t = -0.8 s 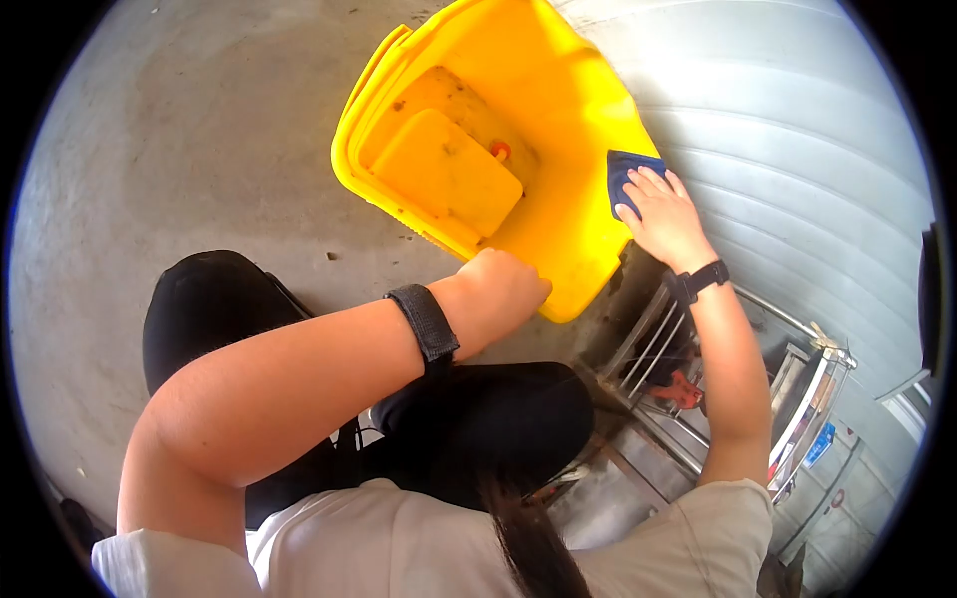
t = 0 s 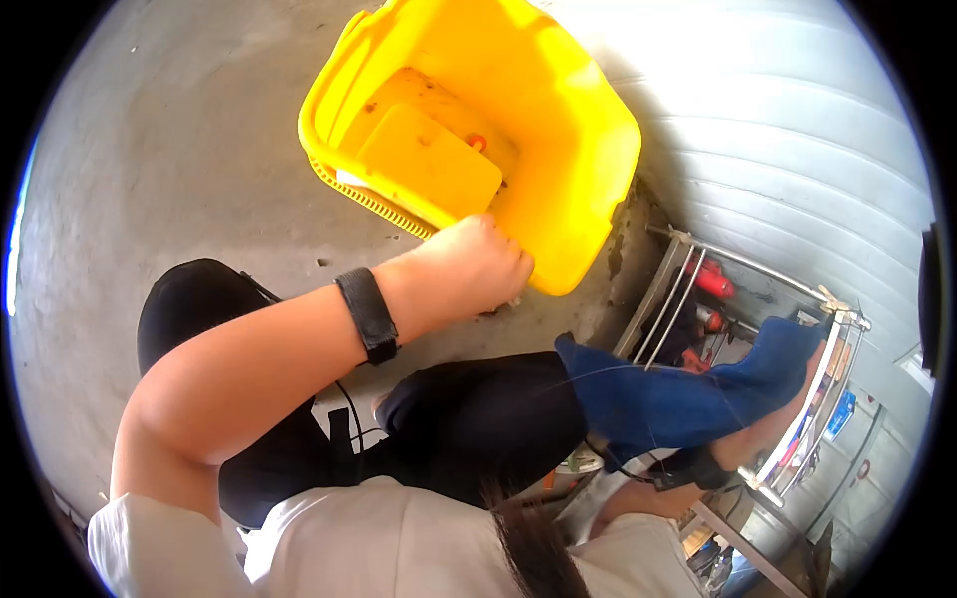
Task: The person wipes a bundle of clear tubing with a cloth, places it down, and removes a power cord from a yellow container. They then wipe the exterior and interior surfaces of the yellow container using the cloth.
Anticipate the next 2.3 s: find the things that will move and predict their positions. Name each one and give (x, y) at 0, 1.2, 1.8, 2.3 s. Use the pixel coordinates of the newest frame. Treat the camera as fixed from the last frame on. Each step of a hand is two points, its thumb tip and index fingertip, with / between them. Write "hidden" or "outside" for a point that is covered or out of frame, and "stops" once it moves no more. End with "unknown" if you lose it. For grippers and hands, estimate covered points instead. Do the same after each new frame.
yellow plastic container: (471, 138) (541, 112) (546, 115) (533, 75)
blue cloth: (688, 393) (638, 173) (781, 259) (897, 427)
left hand: (491, 274)/(494, 267) (464, 40)/outside (436, 74)/outside (683, 267)/(690, 196)
right hand: (810, 343)/(792, 320) (669, 126)/(675, 117) (867, 299)/(863, 289) unknown

